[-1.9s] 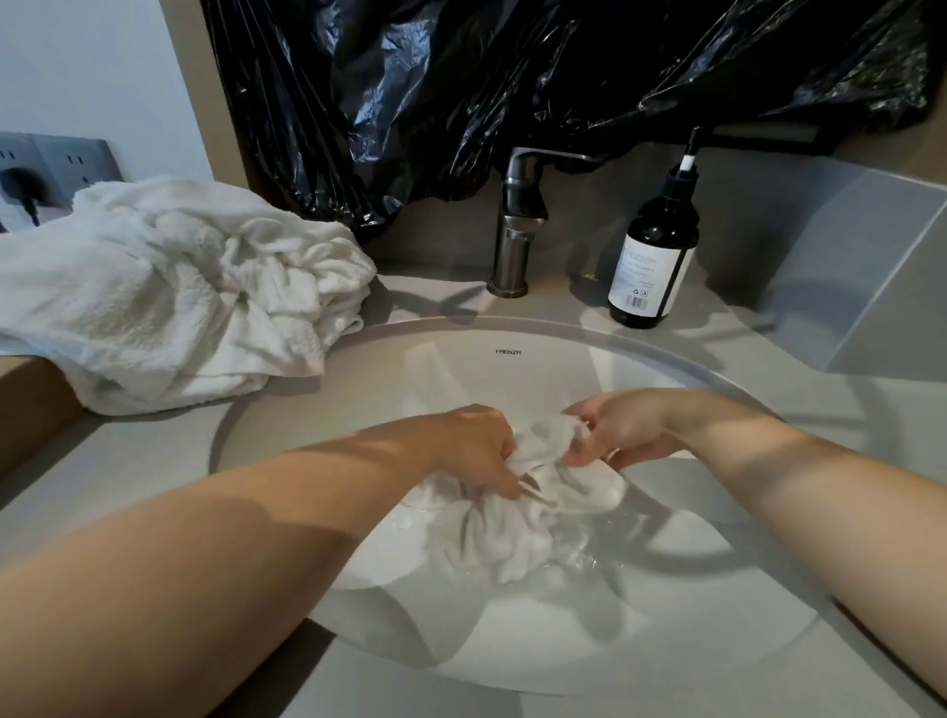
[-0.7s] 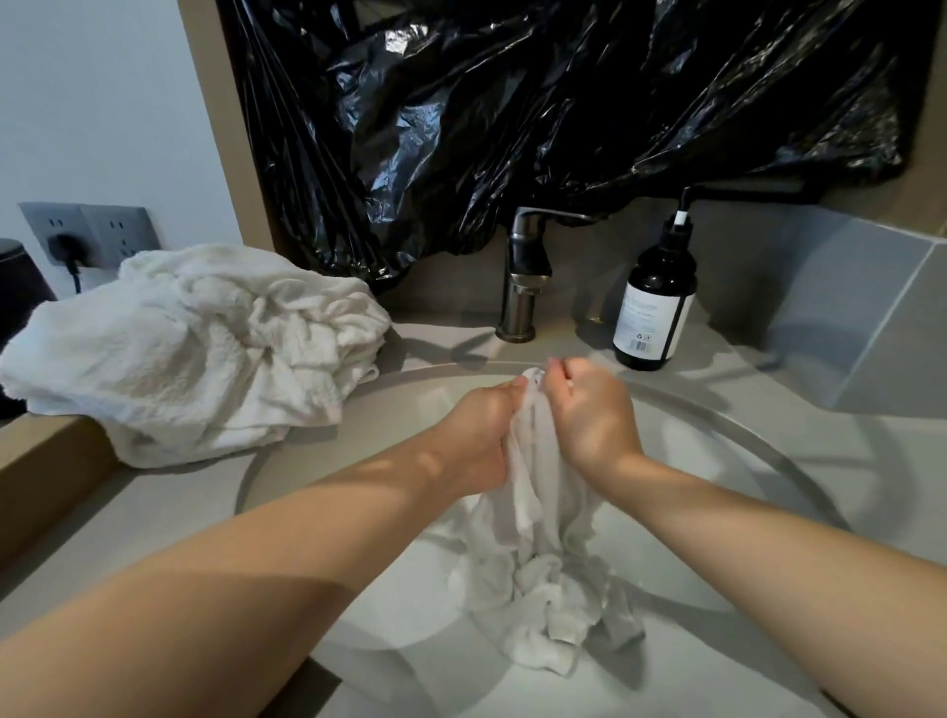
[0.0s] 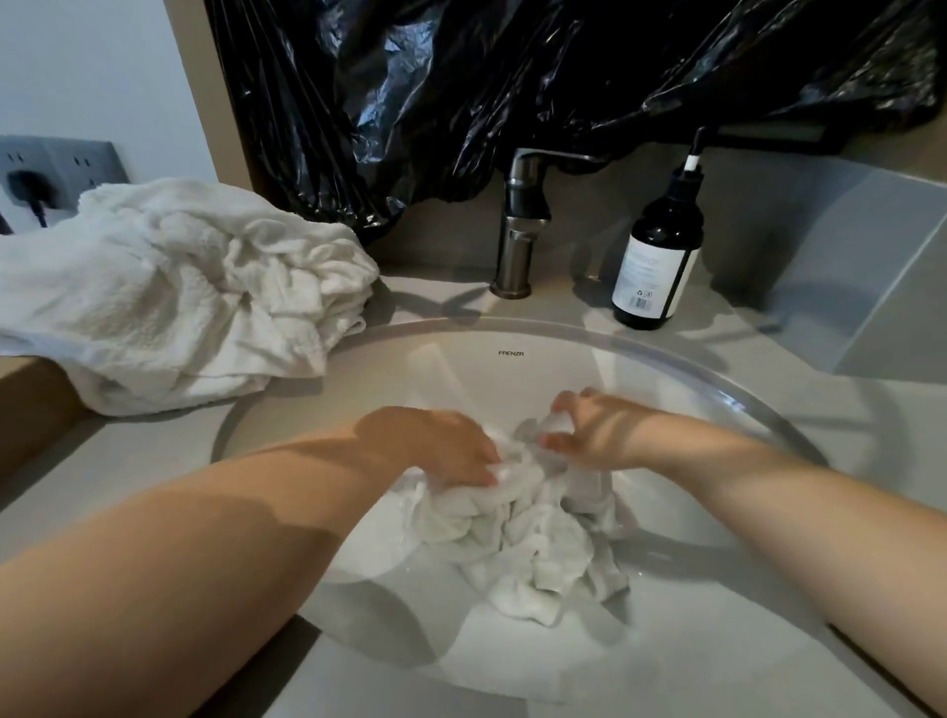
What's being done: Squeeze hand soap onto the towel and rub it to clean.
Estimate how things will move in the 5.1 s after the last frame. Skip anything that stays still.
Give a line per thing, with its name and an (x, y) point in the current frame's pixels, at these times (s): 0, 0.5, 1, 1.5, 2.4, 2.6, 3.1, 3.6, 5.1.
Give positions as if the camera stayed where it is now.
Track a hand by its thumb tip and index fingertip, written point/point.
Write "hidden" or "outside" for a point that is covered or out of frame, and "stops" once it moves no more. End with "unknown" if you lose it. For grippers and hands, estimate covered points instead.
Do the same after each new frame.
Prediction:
small wet white towel: (525, 518) (514, 531) (506, 516) (504, 516) (516, 513) (521, 522) (516, 524) (527, 486) (535, 517)
left hand: (497, 471)/(497, 458) (465, 495)/(484, 464) (473, 509)/(462, 471) (483, 504)/(451, 486) (467, 411)/(456, 427) (458, 427)/(479, 397) (460, 478)/(476, 467) (507, 377)/(517, 387) (498, 497)/(481, 478)
right hand: (530, 441)/(545, 418) (538, 515)/(526, 476) (578, 496)/(543, 489) (574, 524)/(542, 456) (562, 436)/(547, 434) (595, 442)/(559, 398) (556, 484)/(542, 455) (540, 372)/(549, 376) (551, 518)/(554, 491)

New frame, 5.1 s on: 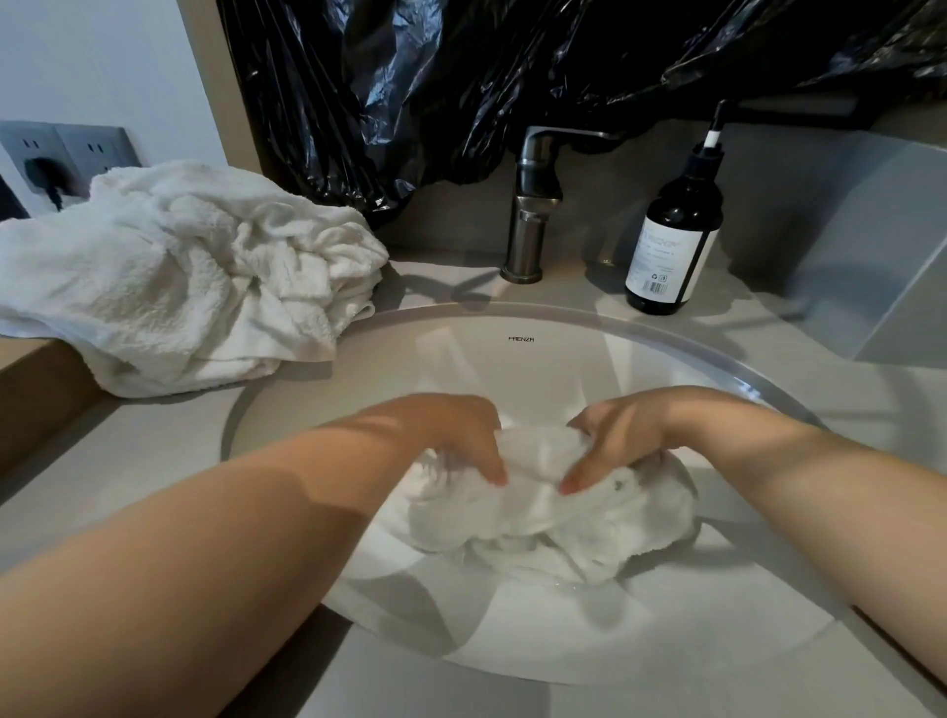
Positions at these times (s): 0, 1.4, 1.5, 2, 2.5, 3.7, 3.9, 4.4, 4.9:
small wet white towel: (545, 503) (534, 497) (528, 499) (524, 478) (536, 516) (553, 415) (545, 418) (552, 450) (548, 494)
left hand: (507, 483)/(490, 463) (500, 507)/(523, 425) (499, 538)/(522, 452) (455, 423)/(499, 421) (475, 531)/(479, 460) (506, 332)/(522, 349) (512, 344)/(536, 349) (515, 372)/(529, 384) (489, 499)/(507, 449)
right hand: (560, 504)/(564, 477) (531, 488)/(553, 423) (552, 569)/(547, 452) (580, 470)/(553, 436) (511, 472)/(560, 469) (543, 325)/(554, 344) (561, 312)/(563, 329) (571, 362)/(581, 371) (536, 519)/(518, 469)

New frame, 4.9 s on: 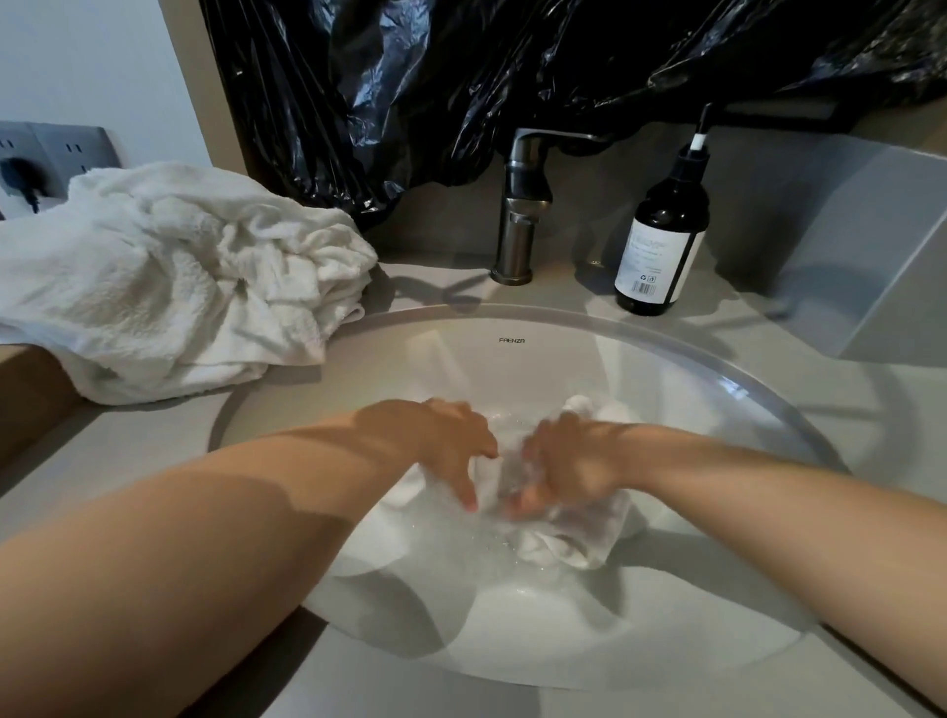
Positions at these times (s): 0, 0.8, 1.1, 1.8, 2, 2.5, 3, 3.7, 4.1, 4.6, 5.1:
small wet white towel: (540, 496) (532, 455) (537, 424) (524, 493) (522, 512) (541, 509) (524, 531) (530, 475) (538, 492) (531, 532) (535, 475)
left hand: (481, 501)/(499, 451) (499, 354)/(520, 369) (492, 331)/(511, 355) (491, 413)/(474, 412) (450, 495)/(472, 442) (437, 421)/(467, 445) (481, 482)/(449, 479) (492, 315)/(503, 348) (475, 348)/(476, 360) (487, 498)/(495, 444) (409, 431)/(449, 436)
right hand: (528, 521)/(510, 471) (517, 356)/(517, 366) (556, 338)/(550, 364) (540, 411)/(533, 381) (517, 487)/(531, 467) (535, 469)/(533, 485) (518, 467)/(527, 465) (525, 314)/(530, 357) (540, 339)/(554, 369) (507, 526)/(521, 474) (561, 425)/(545, 409)

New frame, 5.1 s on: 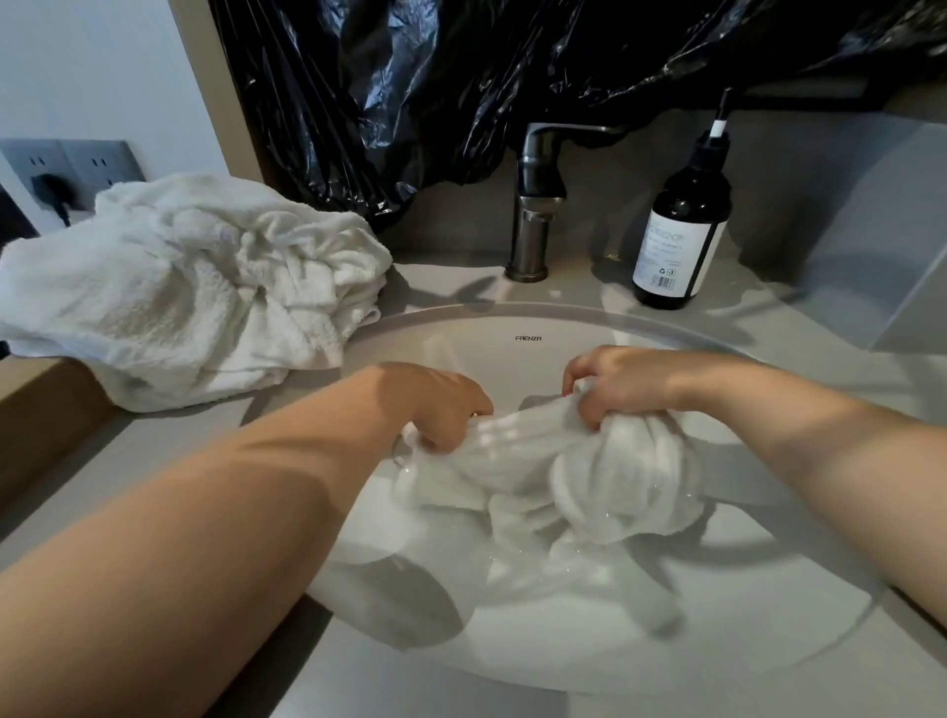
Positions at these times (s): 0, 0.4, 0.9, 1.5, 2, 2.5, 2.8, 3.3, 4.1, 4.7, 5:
small wet white towel: (555, 474) (563, 492) (542, 505) (568, 490) (550, 512) (548, 475) (561, 435) (541, 372) (543, 520) (551, 426) (557, 444)
left hand: (428, 431)/(467, 435) (422, 432)/(455, 405) (451, 529)/(503, 459) (443, 444)/(481, 440) (469, 513)/(476, 483) (507, 416)/(511, 409) (530, 397)/(517, 393) (503, 333)/(525, 333) (497, 508)/(500, 456) (525, 351)/(531, 353) (541, 333)/(556, 351)
right hand: (580, 423)/(563, 408) (618, 434)/(598, 354) (603, 523)/(582, 432) (679, 426)/(689, 433) (598, 552)/(586, 481) (525, 469)/(518, 422) (575, 369)/(573, 358) (588, 250)/(569, 216) (582, 509)/(555, 459) (561, 295)/(560, 333) (587, 318)/(591, 336)

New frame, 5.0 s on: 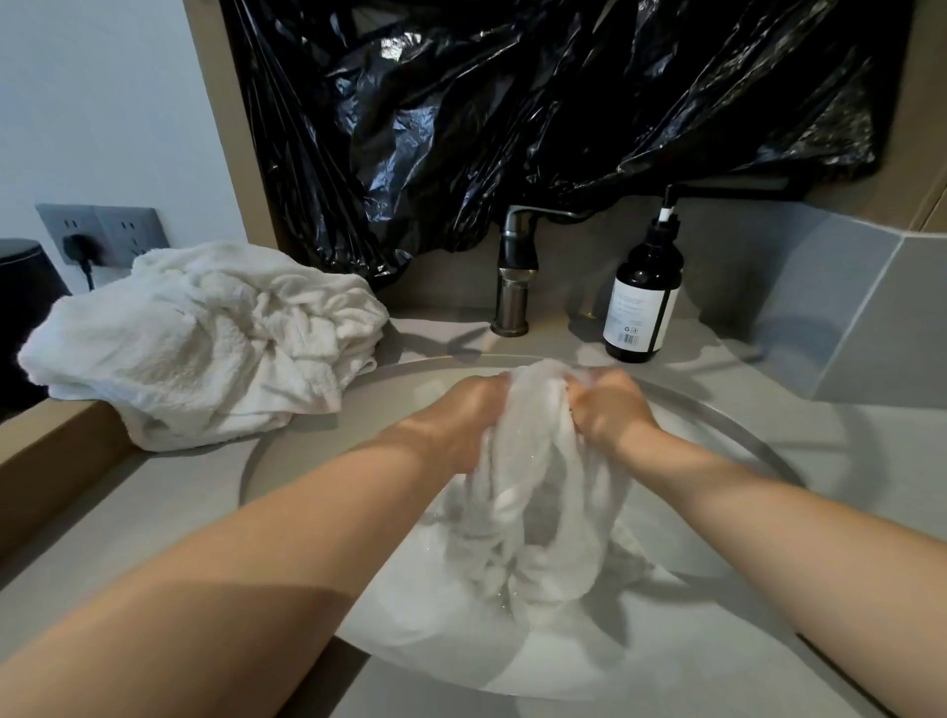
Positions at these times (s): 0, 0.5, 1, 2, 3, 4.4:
small wet white towel: (536, 486) (535, 485) (532, 518) (518, 515) (530, 548) (531, 506)
left hand: (520, 383)/(534, 399) (501, 376)/(508, 405) (501, 436)/(495, 452) (505, 359)/(521, 399) (485, 539)/(474, 483) (504, 386)/(512, 407)
right hand: (562, 370)/(567, 386) (556, 358)/(565, 385) (561, 435)/(590, 457) (529, 377)/(526, 407) (536, 462)/(541, 436) (522, 362)/(523, 391)

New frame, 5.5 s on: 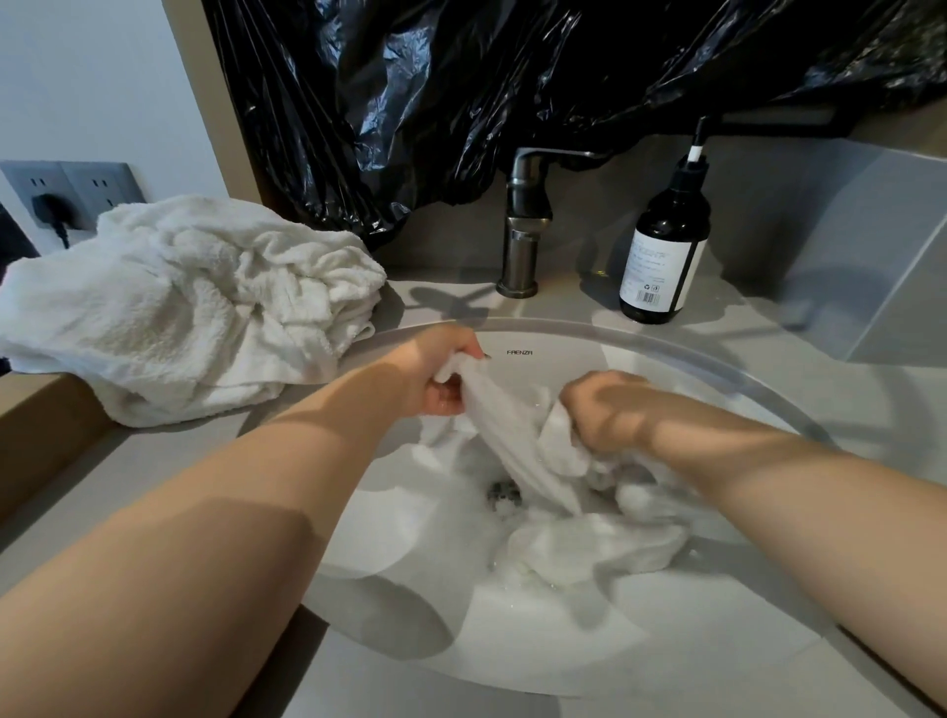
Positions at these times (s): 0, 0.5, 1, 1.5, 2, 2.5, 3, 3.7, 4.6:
small wet white towel: (555, 481) (538, 514) (526, 510) (546, 456) (532, 496) (534, 489) (543, 487) (541, 496) (592, 462)
left hand: (482, 364)/(484, 366) (431, 456)/(464, 429) (457, 465)/(466, 459) (531, 333)/(538, 365) (472, 402)/(460, 394) (429, 437)/(463, 443) (400, 437)/(409, 446) (433, 463)/(441, 448) (527, 429)/(540, 333)
right hand: (586, 435)/(571, 434) (540, 442)/(508, 451) (551, 500)/(551, 499) (546, 310)/(539, 359) (536, 371)/(569, 379) (607, 463)/(583, 459) (612, 408)/(580, 418) (626, 490)/(655, 499) (531, 395)/(533, 376)

